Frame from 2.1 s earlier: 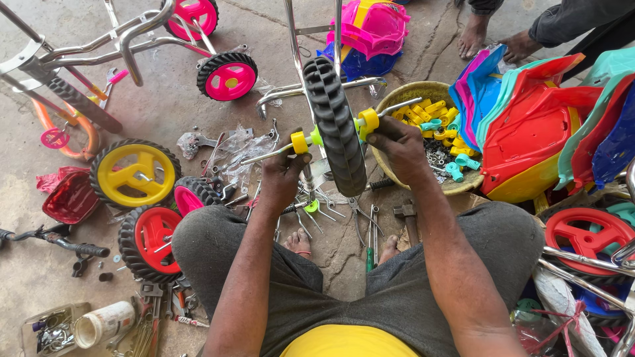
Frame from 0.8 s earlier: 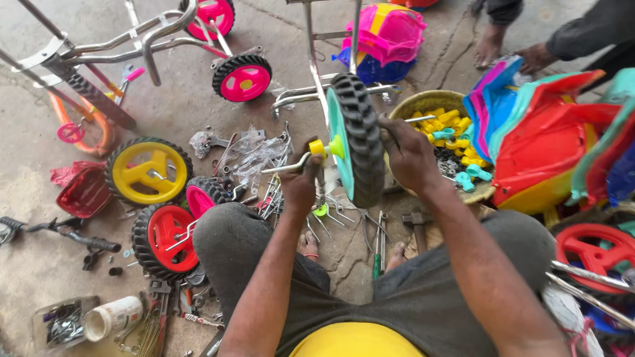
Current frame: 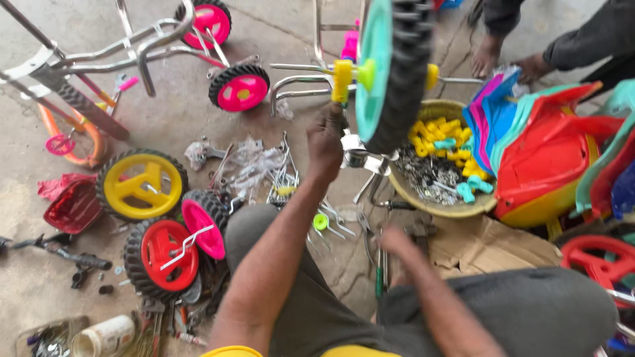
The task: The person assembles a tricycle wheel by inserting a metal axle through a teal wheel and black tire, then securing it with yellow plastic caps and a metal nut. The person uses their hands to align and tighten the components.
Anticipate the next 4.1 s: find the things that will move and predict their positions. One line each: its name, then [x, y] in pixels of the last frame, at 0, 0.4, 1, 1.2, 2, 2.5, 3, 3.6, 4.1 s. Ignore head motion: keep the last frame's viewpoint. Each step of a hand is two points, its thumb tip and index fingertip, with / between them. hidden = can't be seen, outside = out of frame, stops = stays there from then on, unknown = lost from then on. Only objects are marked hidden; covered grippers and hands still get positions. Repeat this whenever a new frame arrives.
teal wheel with black tire, crank axle and yellow caps: [392, 69] [410, 38] [352, 126] [348, 120] [340, 121] [352, 56] [338, 46] [363, 62] [357, 47]
chrome tricycle frame with fork: [352, 144] [348, 116] [323, 120] [324, 123] [317, 120] [345, 146] [351, 125] [349, 144] [329, 154]
metal pliers: [366, 234] [363, 224] [382, 220] [421, 202] [430, 184] [477, 167] [514, 149] [496, 215] [299, 117]
left hand: [332, 107]/[343, 120] [338, 77]/[352, 82] [301, 137]/[319, 136] [299, 131]/[315, 128] [297, 146]/[313, 152] [301, 91]/[315, 111] [288, 73]/[305, 95] [309, 102]/[324, 110] [304, 97]/[321, 107]
right hand: [371, 240]/[380, 235] [367, 244]/[376, 232] [398, 255]/[390, 220] [439, 224]/[433, 179] [409, 187]/[423, 141] [440, 192]/[455, 159] [434, 197]/[449, 163] [408, 218]/[410, 153] [345, 124]/[330, 62]

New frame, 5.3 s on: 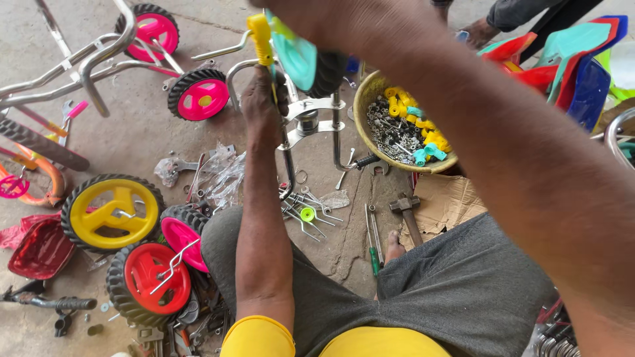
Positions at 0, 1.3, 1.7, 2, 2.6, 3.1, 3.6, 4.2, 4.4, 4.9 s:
teal wheel with black tire, crank axle and yellow caps: [308, 61] [275, 4] [286, 4] [265, 23] [293, 95] [275, 118] [270, 133] [268, 141] [268, 143] [260, 133]
chrome tricycle frame with fork: [308, 119] [301, 120] [300, 123] [302, 121] [314, 131] [310, 119] [308, 121] [304, 126] stops
metal pliers: hidden hidden hidden [266, 6] [360, 197] stops
left hand: [259, 69]/[281, 82] [252, 72]/[268, 79] [255, 72]/[268, 83] [247, 70]/[270, 81] [279, 126]/[290, 122] [273, 147]/[275, 142] [263, 160]/[269, 146] [258, 168]/[266, 156] [257, 172]/[264, 160] [250, 169]/[253, 156]
right hand: [265, 8]/[281, 14] [257, 47]/[261, 34] [244, 50]/[252, 38] [286, 45]/[295, 22] [371, 204]/[372, 194] [412, 148]/[407, 143] [397, 156]/[392, 152] [400, 145]/[398, 140] [392, 150]/[389, 143] [402, 148]/[393, 138]

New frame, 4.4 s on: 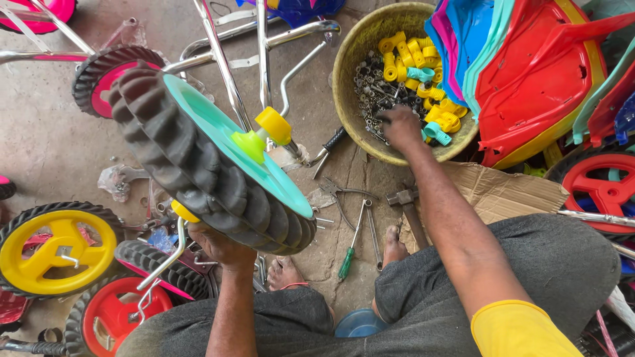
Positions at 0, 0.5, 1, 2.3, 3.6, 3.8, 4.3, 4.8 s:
teal wheel with black tire, crank axle and yellow caps: [214, 159] [203, 144] [201, 142] [191, 142] [260, 113] [279, 128] [283, 143] [281, 141]
chrome tricycle frame with fork: [260, 129] [259, 121] [255, 121] [261, 122] [253, 190] [272, 195] [278, 209] [276, 209]
left hand: [197, 229]/[207, 202] [188, 222]/[192, 194] [192, 214]/[206, 186] [356, 181]/[355, 186] [190, 223]/[205, 183] [238, 238]/[238, 203] [248, 250]/[248, 212] [232, 232]/[242, 211]
right hand: [382, 128]/[379, 118] [395, 127]/[383, 113] [388, 139]/[384, 135] [392, 138]/[394, 137] [253, 214]/[247, 211] [276, 219]/[274, 216] [282, 241]/[283, 237] [273, 245]/[276, 242]

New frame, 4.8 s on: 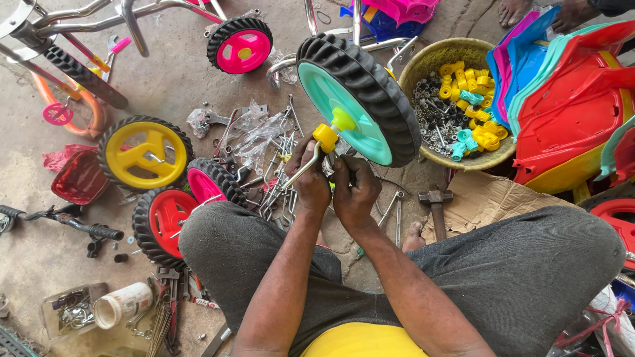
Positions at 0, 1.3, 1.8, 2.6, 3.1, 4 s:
teal wheel with black tire, crank axle and yellow caps: [357, 101] [356, 97] [362, 98] [364, 94] stops
right hand: [339, 160]/[341, 160] [337, 143]/[337, 149] [335, 145]/[334, 147] stops

